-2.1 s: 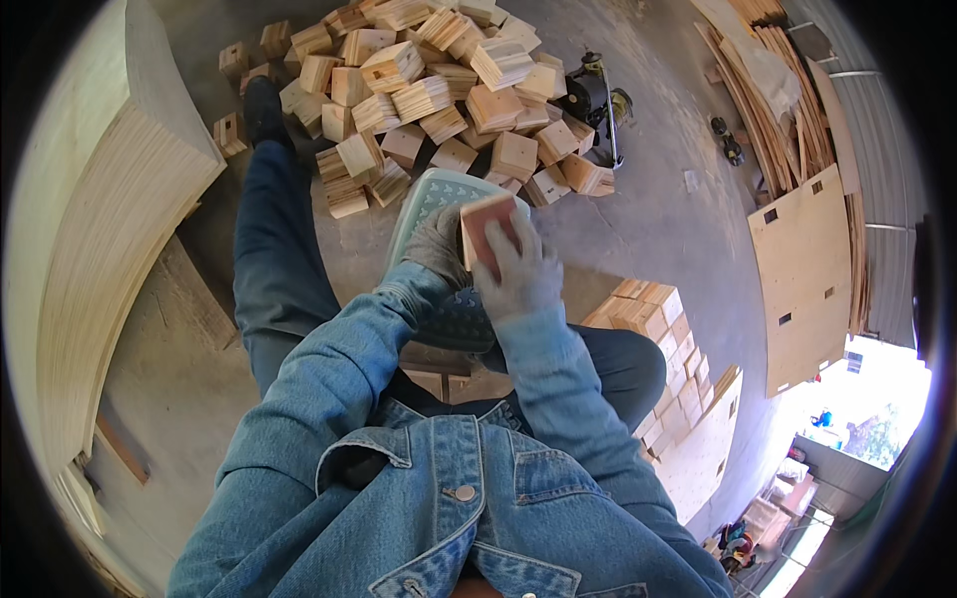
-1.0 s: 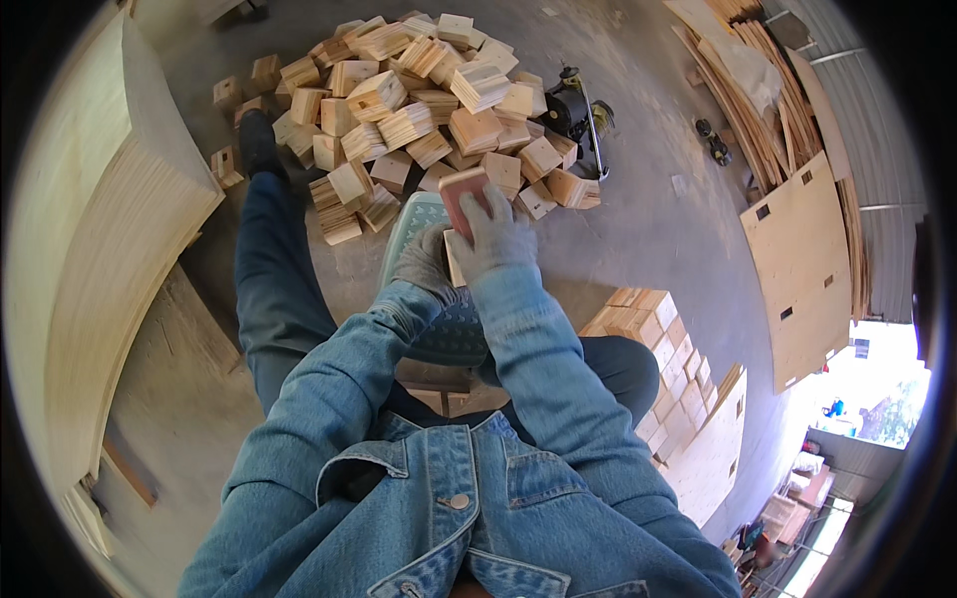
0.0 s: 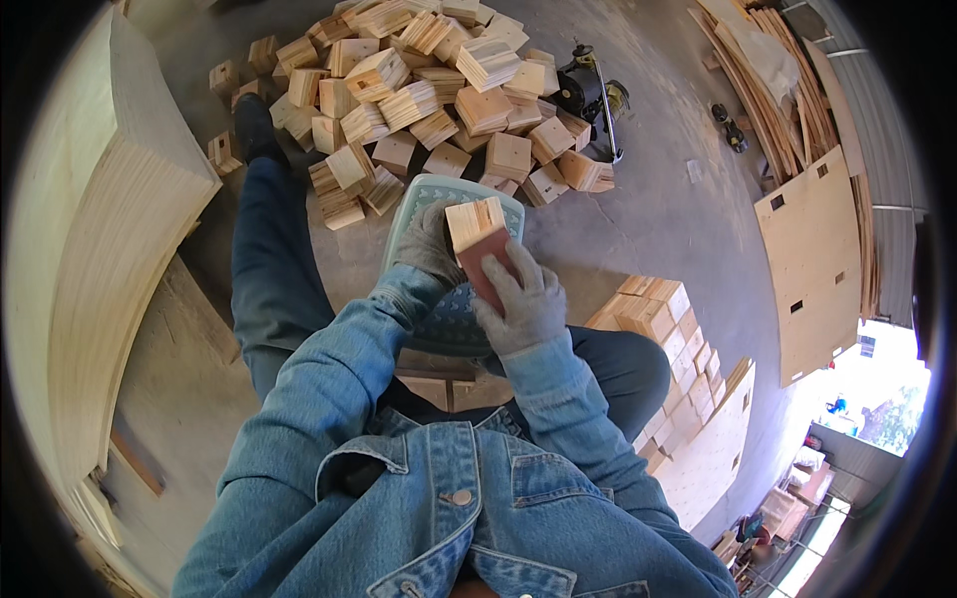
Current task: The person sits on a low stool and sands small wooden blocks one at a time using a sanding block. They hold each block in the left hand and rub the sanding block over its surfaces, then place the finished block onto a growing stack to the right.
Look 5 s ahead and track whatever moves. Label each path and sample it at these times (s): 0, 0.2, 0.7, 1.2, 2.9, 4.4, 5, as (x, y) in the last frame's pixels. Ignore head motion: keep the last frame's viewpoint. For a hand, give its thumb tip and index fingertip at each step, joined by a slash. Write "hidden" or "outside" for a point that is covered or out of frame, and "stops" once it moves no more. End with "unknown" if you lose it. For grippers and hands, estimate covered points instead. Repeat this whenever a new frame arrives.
laminated wooden block: (474, 224) (464, 233) (482, 237) (472, 245) (472, 247) (491, 252) (490, 254)
reddish-brown sanding block: (490, 269) (481, 179) (502, 282) (491, 183) (486, 205) (506, 185) (526, 208)
left hand: (478, 260)/(457, 204) (483, 256)/(456, 199) (487, 279)/(463, 218) (476, 268)/(455, 212) (477, 265)/(461, 212) (487, 279)/(468, 220) (486, 280)/(468, 219)
right hand: (483, 306)/(489, 262) (472, 215)/(485, 171) (489, 322)/(498, 278) (479, 213)/(490, 172) (474, 241)/(484, 197) (513, 209)/(519, 181) (523, 209)/(522, 190)

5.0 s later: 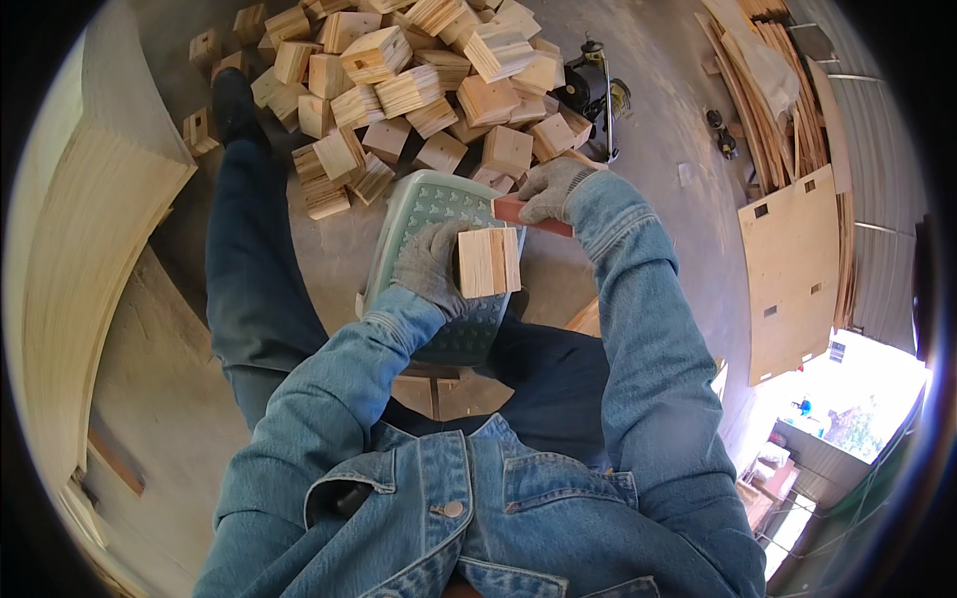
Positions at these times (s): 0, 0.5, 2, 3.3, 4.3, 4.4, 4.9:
laminated wooden block: (489, 262) (488, 267) (480, 266) (475, 251) (476, 250) (479, 249) (471, 249)
reddish-brown sanding block: (529, 215) (523, 222) (533, 225) (545, 271) (518, 232) (526, 256) (517, 246)
right hand: (529, 218)/(525, 194) (525, 224)/(515, 209) (530, 226)/(524, 207) (548, 268)/(557, 250) (524, 230)/(538, 210) (516, 264)/(537, 237) (502, 283)/(514, 241)

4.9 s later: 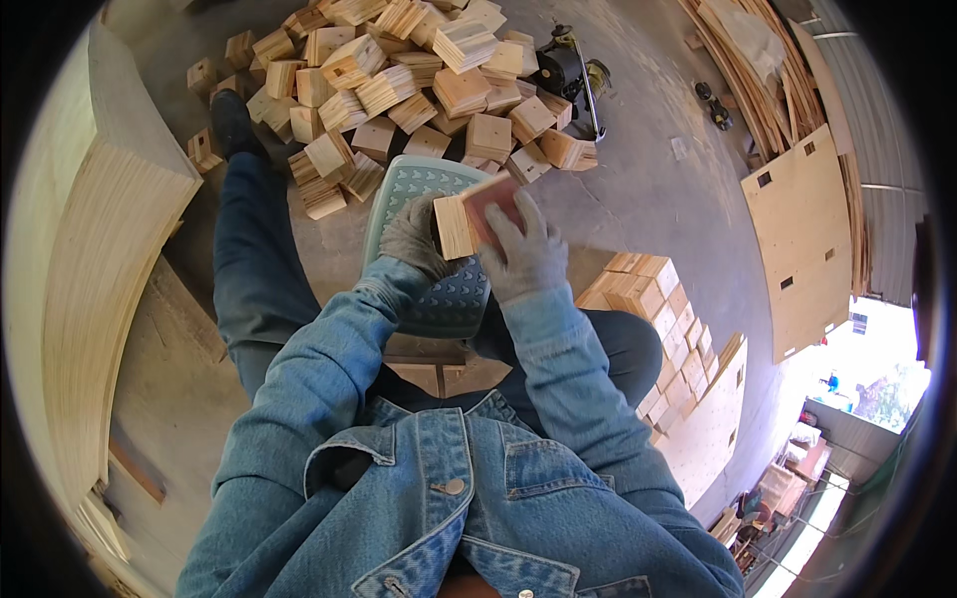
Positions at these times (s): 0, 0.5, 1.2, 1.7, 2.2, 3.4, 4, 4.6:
laminated wooden block: (456, 226) (451, 229) (454, 219) (452, 239) (461, 253) (438, 241) (462, 232) (464, 239)
reddish-brown sanding block: (495, 214) (481, 220) (526, 270) (528, 266) (517, 269) (462, 218) (483, 281) (505, 182)
left hand: (461, 251)/(437, 194) (466, 252)/(441, 196) (456, 256)/(438, 194) (437, 270)/(431, 208) (461, 264)/(416, 215) (450, 268)/(428, 205) stops
right hand: (485, 251)/(491, 209) (475, 265)/(478, 221) (513, 304)/(541, 265) (515, 294)/(543, 258) (506, 298)/(526, 266) (459, 257)/(463, 215) (475, 316)/(479, 273) (490, 209)/(513, 172)

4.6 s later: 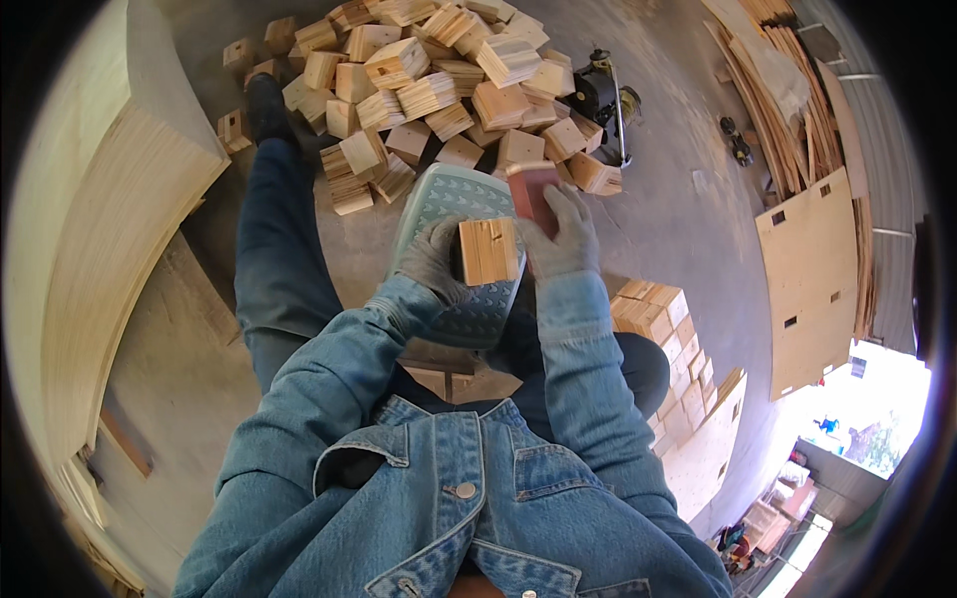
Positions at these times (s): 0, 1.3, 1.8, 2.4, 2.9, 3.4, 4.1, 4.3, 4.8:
laminated wooden block: (489, 251) (494, 273) (491, 238) (469, 248) (481, 238) (471, 249) (469, 253) (477, 245) (485, 235)
reddish-brown sanding block: (535, 200) (532, 278) (551, 264) (496, 238) (506, 263) (479, 177) (490, 230) (489, 183) (504, 267)
right hand: (519, 225)/(544, 191) (523, 297)/(543, 269) (534, 294)/(564, 262) (486, 275)/(499, 232) (491, 298)/(506, 254) (469, 210)/(483, 173) (483, 267)/(493, 225) (479, 214)/(490, 175) (493, 306)/(505, 263)

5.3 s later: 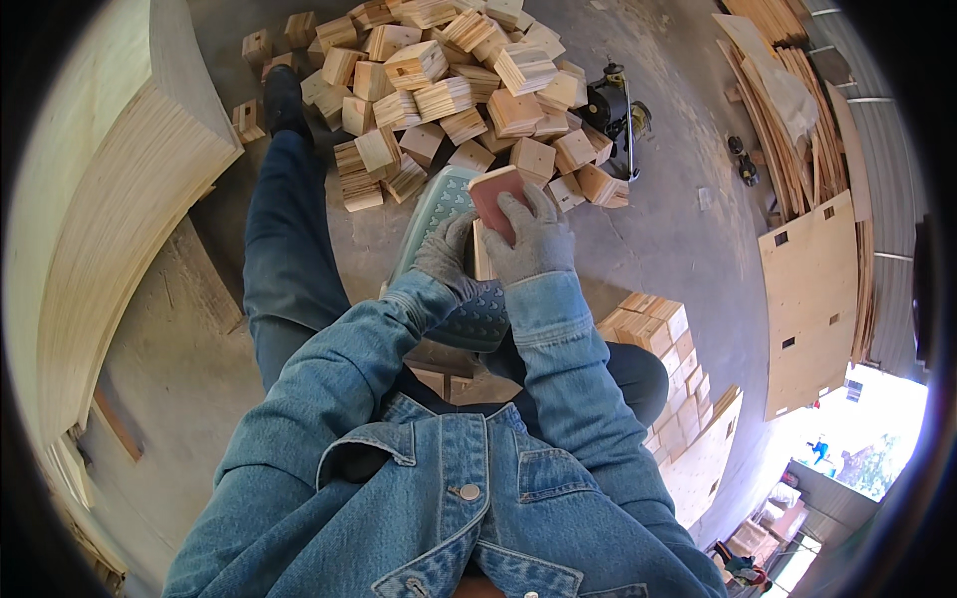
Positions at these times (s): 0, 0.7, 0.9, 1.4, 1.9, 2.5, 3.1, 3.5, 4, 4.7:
reddish-brown sanding block: (499, 203) (517, 213) (511, 216) (509, 214) (511, 216) (508, 213) (515, 218) (506, 288) (517, 203) (501, 196)
left hand: (496, 283)/(481, 216) (490, 275)/(475, 212) (482, 281)/(478, 216) (470, 213)/(463, 213) (461, 210)/(452, 213) (391, 217)/(372, 170) (500, 277)/(493, 219) (495, 282)/(482, 221) (497, 273)/(485, 217) (499, 272)/(491, 220)
right hand: (490, 237)/(503, 200) (503, 248)/(518, 210) (500, 252)/(514, 213) (493, 252)/(511, 214) (497, 253)/(513, 215) (498, 248)/(512, 212) (500, 257)/(517, 217) (495, 322)/(509, 281) (503, 237)/(517, 199) (488, 237)/(504, 200)

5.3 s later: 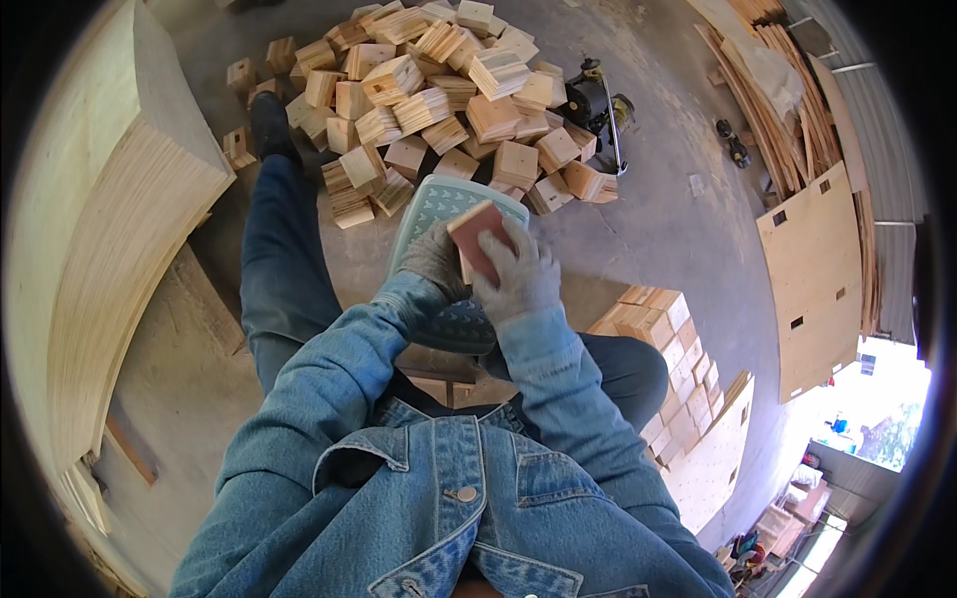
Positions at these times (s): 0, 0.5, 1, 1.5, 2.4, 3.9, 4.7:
laminated wooden block: (468, 262) (481, 243) (482, 252) (486, 248) (485, 242) (479, 248) (494, 275)
reddish-brown sanding block: (483, 241) (502, 277) (502, 195) (513, 291) (497, 281) (529, 282) (534, 284)
left hand: (482, 282)/(472, 225) (486, 281)/(471, 225) (484, 280)/(468, 226) (487, 282)/(474, 226) (491, 282)/(473, 221) (473, 279)/(464, 223) (473, 307)/(458, 240)
right hand: (478, 278)/(485, 238) (493, 318)/(503, 274) (493, 226)/(506, 188) (504, 330)/(515, 289) (490, 319)/(497, 280) (516, 319)/(538, 278) (522, 312)/(545, 281)

